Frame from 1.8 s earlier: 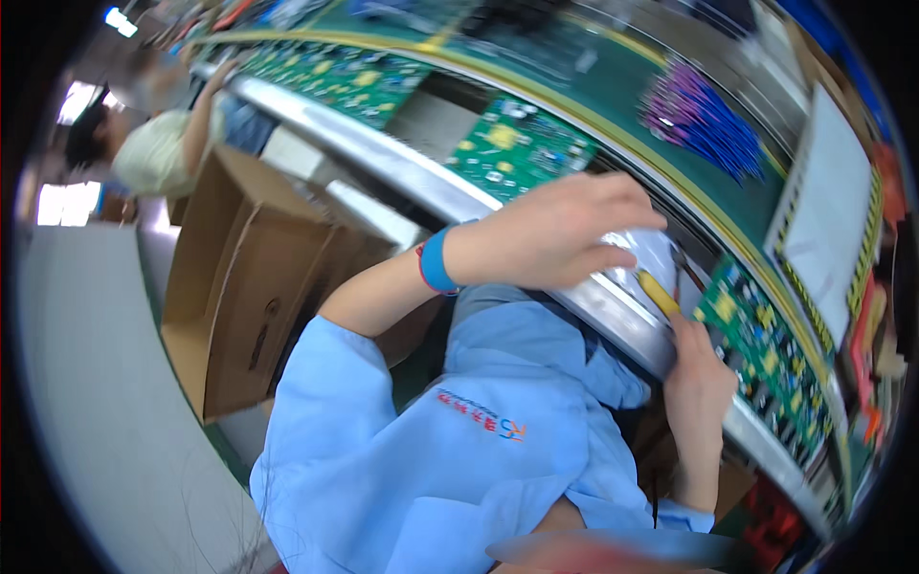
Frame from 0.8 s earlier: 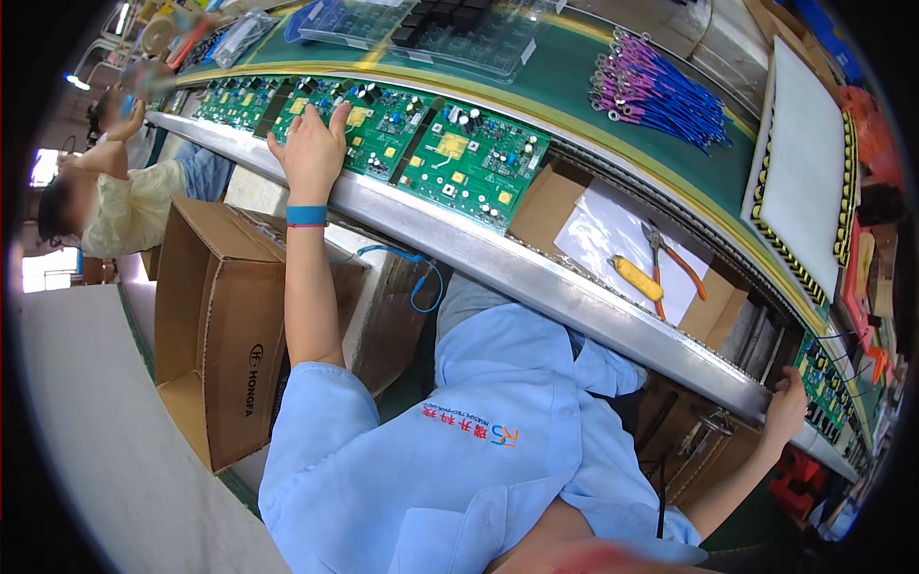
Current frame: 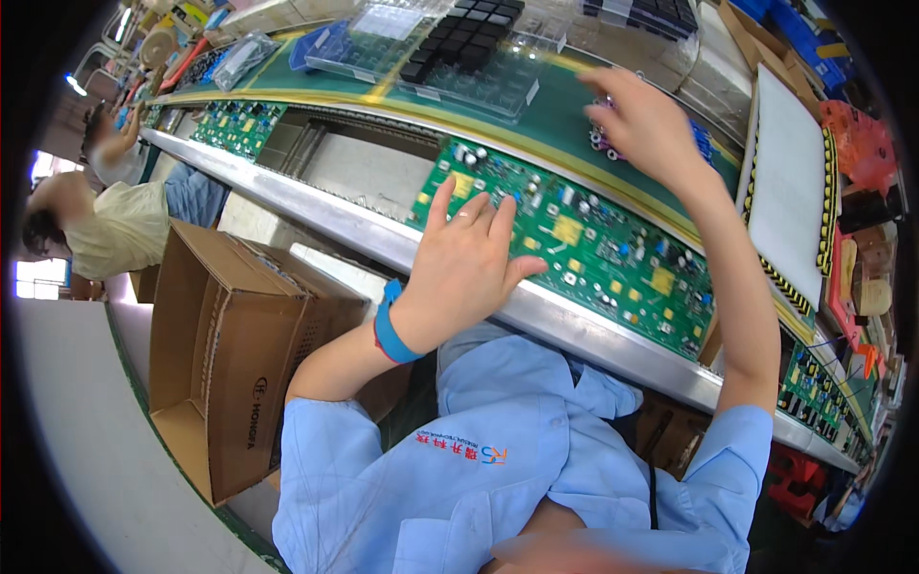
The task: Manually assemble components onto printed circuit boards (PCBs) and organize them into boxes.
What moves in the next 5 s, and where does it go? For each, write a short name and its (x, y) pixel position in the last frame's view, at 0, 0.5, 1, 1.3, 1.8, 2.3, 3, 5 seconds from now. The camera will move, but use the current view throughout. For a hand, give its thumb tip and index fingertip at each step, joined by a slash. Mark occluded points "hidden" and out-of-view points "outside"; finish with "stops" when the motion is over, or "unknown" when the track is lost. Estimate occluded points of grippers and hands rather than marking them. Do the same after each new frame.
black relay: hidden hidden hidden (675, 208) (656, 321) stops
black relay: hidden hidden hidden (703, 218) (663, 345) (694, 333) (693, 337) (683, 334)
black relay: hidden hidden hidden hidden (525, 97) (596, 267) (591, 285) (590, 287)
black relay: hidden hidden hidden hidden (510, 95) (567, 259) (565, 275) (549, 267)
left hand: (531, 255)/(504, 196) (441, 54)/(460, 26) (446, 60)/(483, 27) (434, 59)/(477, 25) (484, 70)/(519, 72) (577, 288)/(613, 250) (564, 300)/(603, 272) (645, 135)/(659, 125)
right hand: (596, 111)/(589, 80) (464, 56)/(473, 33) (532, 13)/(525, 14) (669, 231)/(663, 185) (647, 344)/(650, 290) (669, 349)/(681, 314) (687, 355)/(692, 319) unknown

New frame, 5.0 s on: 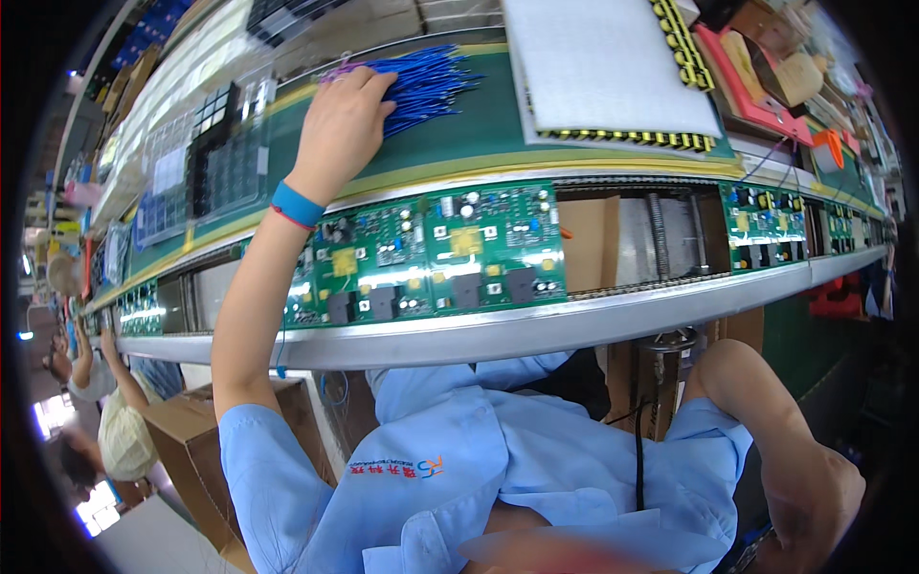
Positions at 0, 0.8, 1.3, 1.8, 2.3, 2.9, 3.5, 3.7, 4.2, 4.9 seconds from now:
blue wire with ring terminal: hidden (397, 186) (295, 95) (319, 127) (432, 181) (436, 217) (393, 180) stops
blue wire with ring terminal: hidden hidden hidden hidden hidden hidden (335, 168) (304, 187) (304, 205) (323, 214)
yellow and black transformer: hidden (703, 78) (738, 73) (664, 66) (609, 115) (551, 182) (535, 204) (509, 204) stops
yellow and black transformer: hidden hidden hidden (678, 92) (626, 139) (578, 175) (560, 177) (554, 178) (423, 237) (397, 230)
left hand: (383, 101)/(390, 80) (402, 99)/(424, 80) (274, 60)/(286, 58) (355, 112)/(359, 107) (434, 187)/(435, 178) (424, 210)/(444, 188) (326, 178)/(323, 148) (285, 193)/(283, 186) (317, 214)/(303, 211) (321, 208)/(314, 208)

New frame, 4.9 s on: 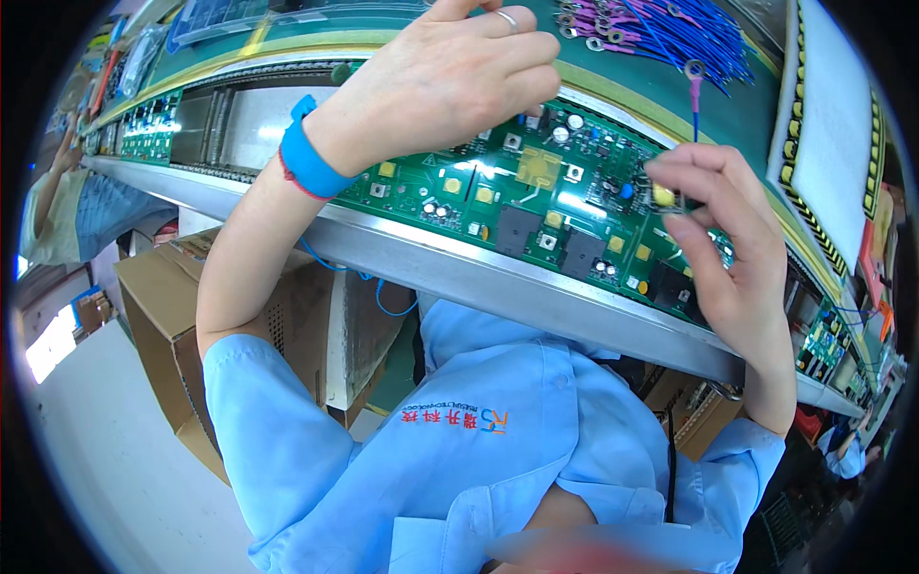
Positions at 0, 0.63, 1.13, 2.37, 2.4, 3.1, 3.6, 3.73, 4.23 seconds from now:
green circuit board: (682, 258) (682, 258) (714, 246) (813, 365) (816, 363) (842, 362) (823, 448) stops
green circuit board: (569, 192) (569, 192) (594, 188) (774, 314) (776, 310) (823, 328) (809, 409) stops
green circuit board: (414, 169) (400, 134) (406, 135) (405, 137) (405, 137) (405, 137) (405, 137) (405, 137) (444, 145)
green circuit board: hidden hidden hidden (145, 161) (145, 161) (173, 125) (206, 116) (238, 104) (312, 123)
blue wire with ring terminal: (520, 86) (510, 48) (510, 48) hidden hidden hidden hidden hidden hidden
yellow and black transformer: (665, 194) (632, 158) (643, 174) hidden hidden hidden hidden hidden hidden
left hand: (535, 80)/(533, 76) (497, 217)/(480, 208) (521, 222)/(512, 219) (184, 58)/(185, 59) (182, 63)/(178, 66) (176, 113)/(162, 131) (194, 96)/(194, 112) (230, 88)/(212, 116) (338, 123)/(278, 109)
right hand: (676, 221)/(656, 173) (646, 176)/(624, 98) (606, 291)/(579, 247) (731, 307)/(719, 274) (734, 307)/(722, 275) (789, 329)/(785, 313) (776, 225)/(771, 206) (742, 164)/(734, 139) outside

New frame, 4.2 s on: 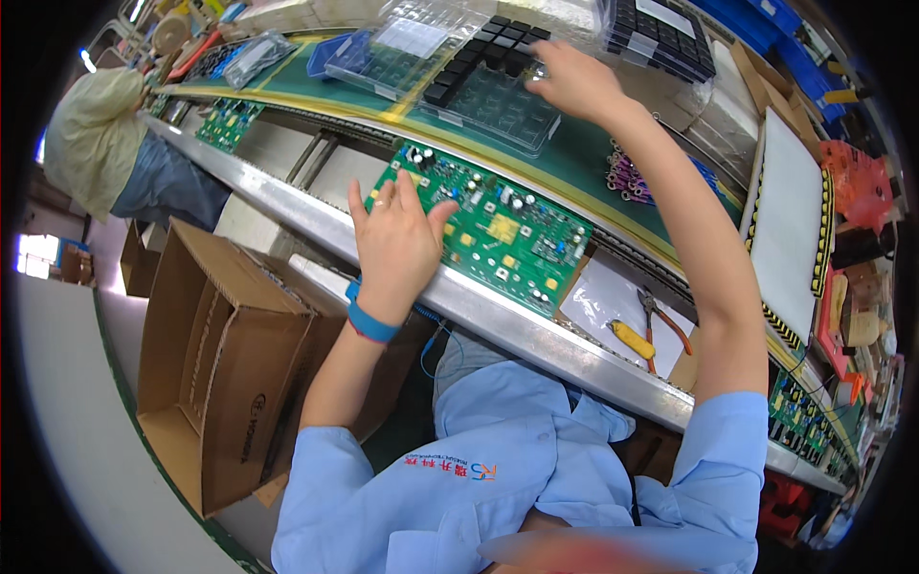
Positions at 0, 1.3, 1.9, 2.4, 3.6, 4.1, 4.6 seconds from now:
green circuit board: (526, 247) (660, 318) stops
green circuit board: (428, 194) (580, 274) stops
black relay: hidden (724, 266) (649, 341) stops
black relay: hidden (744, 280) (656, 364) (652, 363) (691, 354) (673, 359) (668, 358)
black relay: hidden hidden hidden (548, 180) (569, 306) (585, 309) (585, 309)
black relay: hidden hidden hidden (533, 177) (541, 306) (544, 280) (542, 265)
left hand: (450, 202)/(404, 169) (470, 54)/(497, 28) (490, 56)/(527, 17) (559, 142)/(588, 146) (553, 322)/(591, 292) (553, 328)/(595, 265) (538, 288)/(562, 238)
right hand: (534, 82)/(540, 54) (716, 285)/(716, 245) (650, 354)/(648, 311) (638, 363)/(638, 315) (682, 374)/(690, 332) (671, 380)/(677, 340) (675, 379)/(691, 322)

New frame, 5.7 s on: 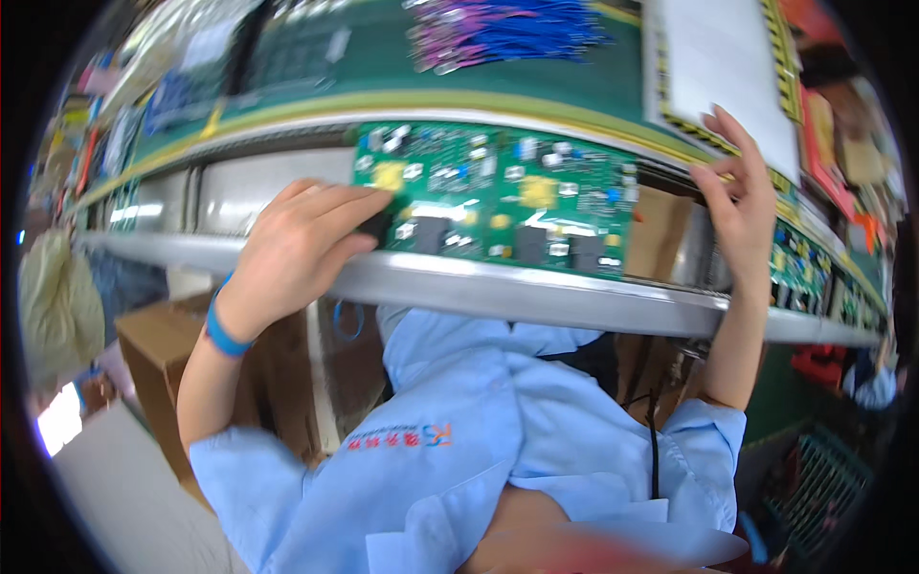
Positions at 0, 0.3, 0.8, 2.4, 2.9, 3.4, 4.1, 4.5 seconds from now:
blue wire with ring terminal: hidden hidden (478, 30) (502, 132) (502, 128) (559, 83) stops
blue wire with ring terminal: hidden hidden hidden hidden hidden hidden (331, 94) (299, 98)
yellow and black transformer: hidden hidden (790, 107) (812, 117) (623, 155) (600, 165) stops
left hand: (357, 249)/(382, 194) (440, 58)/(475, 31) (464, 32)/(463, 23) (494, 119)/(493, 106) (521, 103)/(541, 86) (456, 37)/outside (336, 99)/(333, 92) (354, 113)/(352, 112)
right hand: (698, 167)/(713, 110) (785, 113)/(799, 89) (785, 106)/(793, 84) (801, 131)/(805, 110) (642, 174)/(630, 130) (613, 185)/(600, 139) (794, 112)/(793, 82) (799, 120)/(800, 96)

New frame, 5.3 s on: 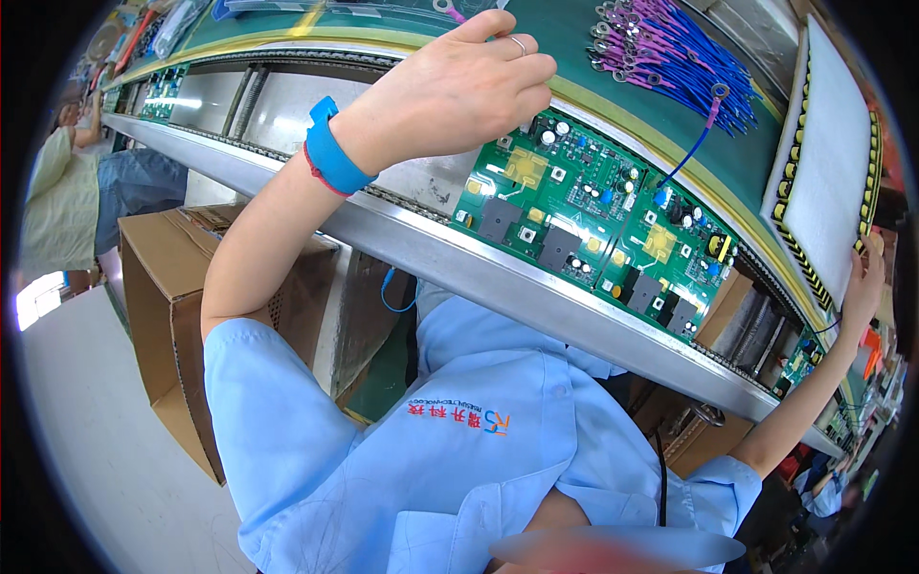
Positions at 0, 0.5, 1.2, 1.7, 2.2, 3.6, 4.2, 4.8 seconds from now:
green circuit board: (668, 258) (668, 258) (668, 258) (641, 298) hidden hidden hidden hidden
green circuit board: (549, 198) (549, 198) (549, 198) (552, 193) (621, 204) (728, 221) (727, 293) (727, 293)
blue wire with ring terminal: (481, 34) (495, 65) stops
yellow and black transformer: (863, 245) (707, 207) (610, 164) hidden hidden hidden hidden hidden
open cardboard box: (175, 316) (175, 316) (175, 316) (175, 316) (266, 410) (284, 381) (356, 431) (354, 427)
left hand: (517, 104)/(519, 100) (487, 5)/outside outside (241, 303)/(232, 285) (343, 373)/(347, 374) (303, 316)/(277, 309) (425, 400)/(370, 362) (414, 361)/(376, 359)
right hand: (859, 252)/(865, 234) (713, 223)/(715, 183) (621, 185)/(617, 149) (486, 202)/(455, 189) (566, 204)/(567, 197) (684, 228)/(674, 214) (661, 251)/(643, 240) (673, 248)/(655, 236)

